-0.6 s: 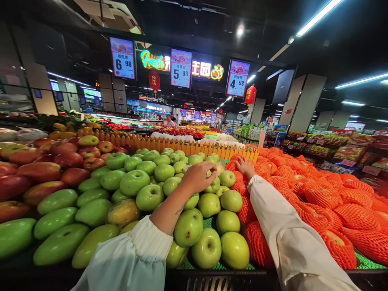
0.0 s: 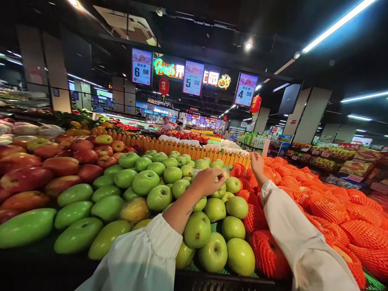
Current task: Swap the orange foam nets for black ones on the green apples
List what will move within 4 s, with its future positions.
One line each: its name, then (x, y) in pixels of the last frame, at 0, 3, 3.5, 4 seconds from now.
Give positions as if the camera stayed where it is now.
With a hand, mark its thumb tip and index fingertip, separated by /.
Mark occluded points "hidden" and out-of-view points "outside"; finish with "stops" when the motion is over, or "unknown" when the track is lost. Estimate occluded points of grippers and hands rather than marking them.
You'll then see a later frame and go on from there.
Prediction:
left hand: (223, 178)/(223, 182) outside unknown

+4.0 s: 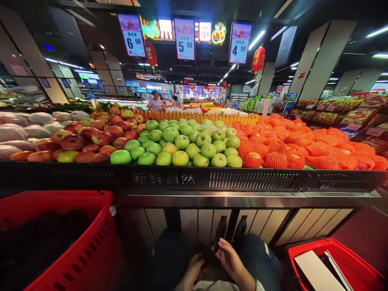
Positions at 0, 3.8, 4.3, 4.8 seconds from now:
green apple: hidden (206, 256) (211, 261) (215, 265)
black foam net: (209, 257) (203, 261) (209, 266) (212, 267)
right hand: (219, 246)/(218, 243) (215, 271)/(214, 266) (214, 272)/(214, 264) (211, 276)/(207, 258)

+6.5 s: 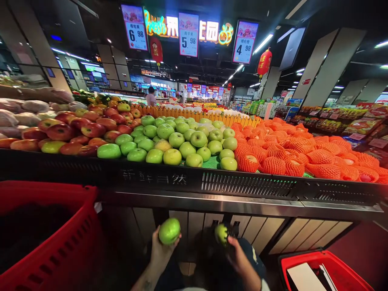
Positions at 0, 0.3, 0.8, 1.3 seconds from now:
green apple: (221, 234) (231, 175) (215, 156) (215, 159)
black foam net: (224, 237) (235, 177) (214, 157) (215, 159)
green apple: (169, 231) (170, 251) (175, 253) (175, 252)
left hand: (164, 227)/(174, 224) (169, 250)/(177, 248) (171, 248)/(180, 247) (172, 248)/(181, 246)
right hand: (227, 237)/(223, 236) (221, 184)/(236, 169) (205, 162)/(217, 151) (207, 163)/(216, 156)

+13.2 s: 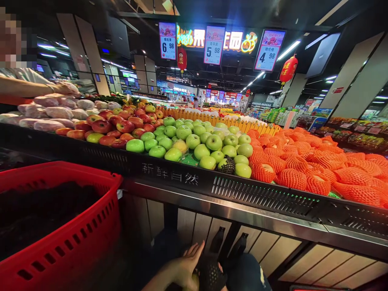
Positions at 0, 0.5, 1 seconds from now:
green apple: hidden (213, 277) (197, 232)
black foam net: hidden (213, 277) (194, 233)
yellow-green apple: (192, 283) (190, 287) (189, 290)
left hand: outside/(206, 243) outside/(214, 265) (199, 245)/(197, 221)

